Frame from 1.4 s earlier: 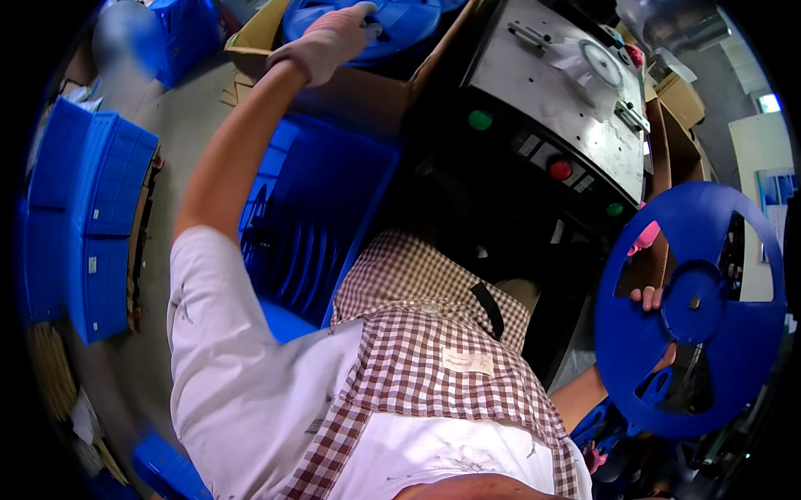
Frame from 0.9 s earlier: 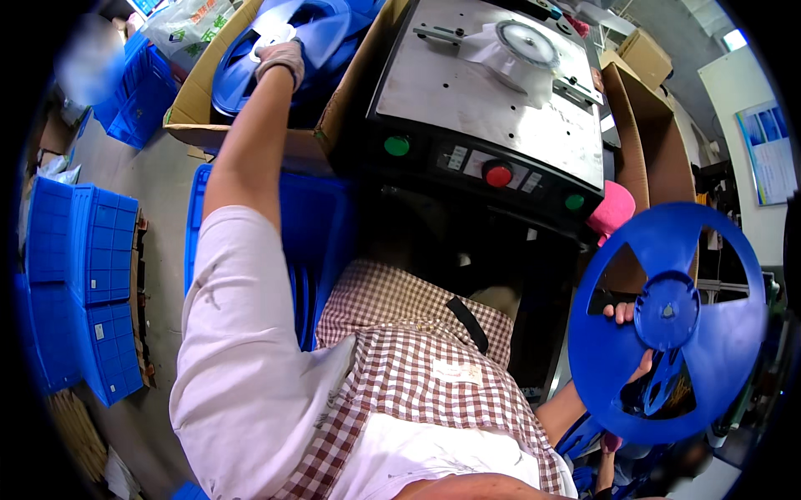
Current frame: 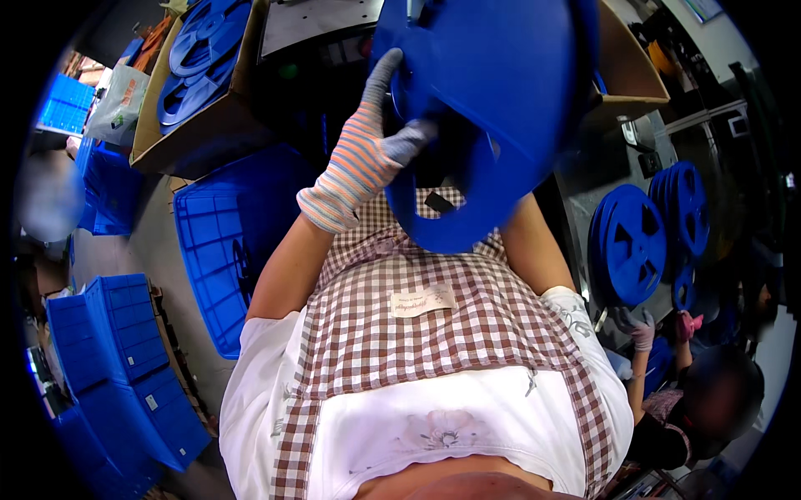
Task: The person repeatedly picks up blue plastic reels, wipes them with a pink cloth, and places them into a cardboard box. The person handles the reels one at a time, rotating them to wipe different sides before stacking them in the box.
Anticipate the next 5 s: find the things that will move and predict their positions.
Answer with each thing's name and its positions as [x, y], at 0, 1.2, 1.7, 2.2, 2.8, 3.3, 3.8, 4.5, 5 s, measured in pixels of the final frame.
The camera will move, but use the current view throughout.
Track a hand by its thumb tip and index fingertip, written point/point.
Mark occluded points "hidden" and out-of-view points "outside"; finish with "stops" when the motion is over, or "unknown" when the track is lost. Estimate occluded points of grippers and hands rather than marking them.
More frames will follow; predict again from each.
blue plastic reel half: [513, 94] [465, 90] [456, 83] [422, 82] [365, 19] outside outside outside outside
blue plastic reel half: [432, 87] [390, 99] [401, 99] [367, 101] [361, 73] outside outside outside outside
left hand: [438, 134]/[402, 57] [412, 112]/[374, 65] [415, 109]/[379, 63] [399, 124]/[368, 79] [280, 88]/[296, 73] outside [243, 31]/[230, 5] [243, 61]/[236, 49] [281, 62]/[243, 45]
right hand: [469, 92]/[460, 51] [427, 107]/[426, 59] [423, 108]/[422, 57] [418, 106]/[425, 62] [435, 57]/outside outside unknown

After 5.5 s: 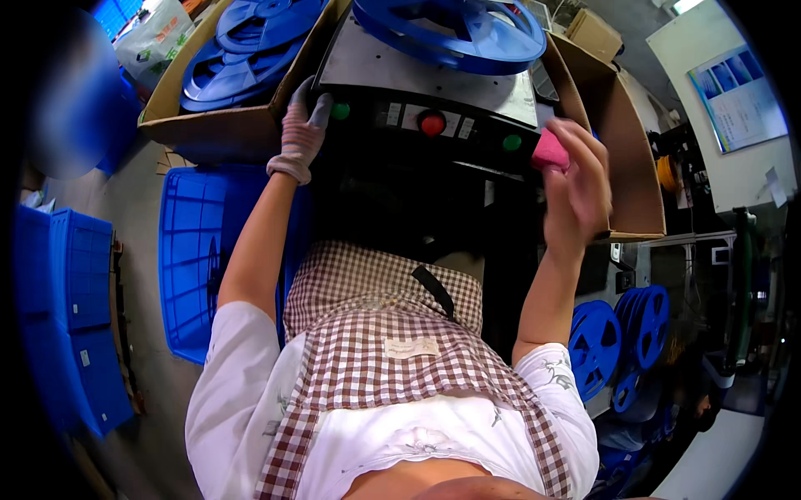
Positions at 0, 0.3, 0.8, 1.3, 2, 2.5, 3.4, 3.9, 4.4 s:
blue plastic reel half: [453, 12] [453, 12] [453, 12] [465, 13] [194, 243] [221, 278] [209, 301] stops
blue plastic reel half: [447, 39] [447, 39] [447, 39] [456, 37] [204, 258] [207, 274] [196, 298] stops
blue plastic reel half: [265, 22] [265, 22] [265, 22] [265, 22] hidden hidden [211, 1] [194, 51] [221, 64]
blue plastic reel half: hidden hidden hidden hidden hidden hidden [635, 135] [607, 179] [619, 190]
left hand: [331, 95]/[317, 77] [327, 88]/[318, 75] [352, 47]/[346, 36] [402, 32]/[414, 33] [133, 187]/[136, 169] [184, 289]/[185, 289] [206, 61]/[195, 33] [177, 116]/[181, 93] [214, 89]/[200, 97]
right hand: [542, 167]/[559, 132] outside unknown

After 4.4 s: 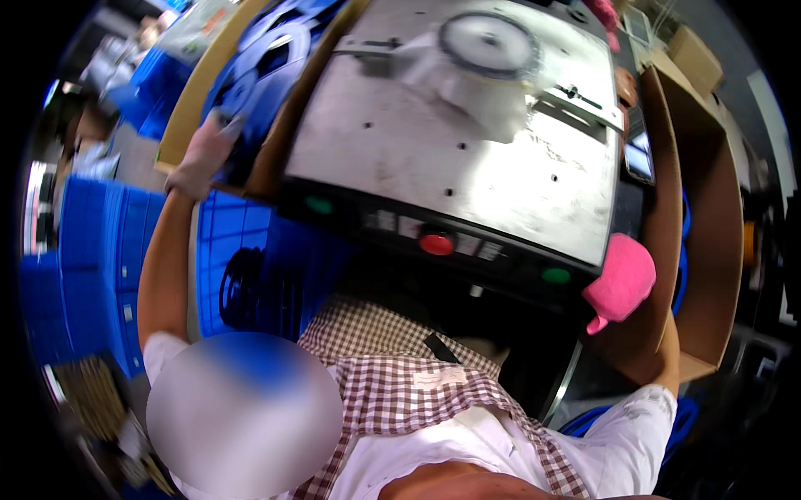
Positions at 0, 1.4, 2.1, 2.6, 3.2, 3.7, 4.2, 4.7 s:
blue plastic reel half: [244, 90] [383, 270] [365, 238] [346, 278] [412, 263] [403, 262] [399, 259] [405, 255]
blue plastic reel half: [681, 262] [472, 316] [484, 326] [409, 321] [466, 317] [463, 321] [461, 318] [475, 332]
left hand: [237, 120]/[228, 123] [283, 260]/[296, 228] [372, 321]/[365, 253] [368, 350]/[375, 267] [391, 288]/[418, 259] [401, 292]/[423, 269] [412, 308]/[428, 282] [421, 310]/[431, 286]
right hand: [631, 260]/[651, 254] [488, 371]/[436, 328] [440, 343]/[486, 281] [408, 354]/[442, 290] [426, 340]/[468, 284] [431, 342]/[472, 286] [431, 340]/[470, 283] [424, 349]/[465, 285]

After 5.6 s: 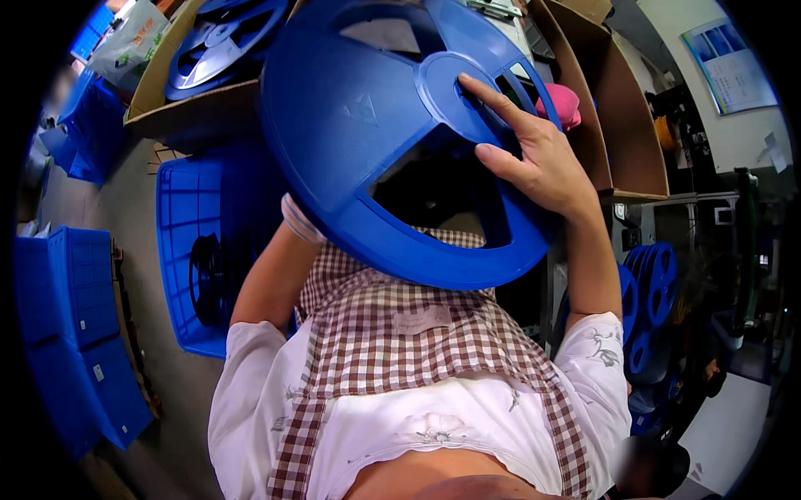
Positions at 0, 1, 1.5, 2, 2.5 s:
blue plastic reel half: [419, 131] outside outside stops
blue plastic reel half: [444, 100] outside outside stops
left hand: [373, 154]/[378, 124] [334, 1]/outside [331, 77]/[300, 44] [257, 210]/[247, 195] [316, 295]/[286, 284]
right hand: [479, 150]/[473, 83] outside [532, 106]/[561, 65] [560, 68]/[572, 45] [548, 12]/outside

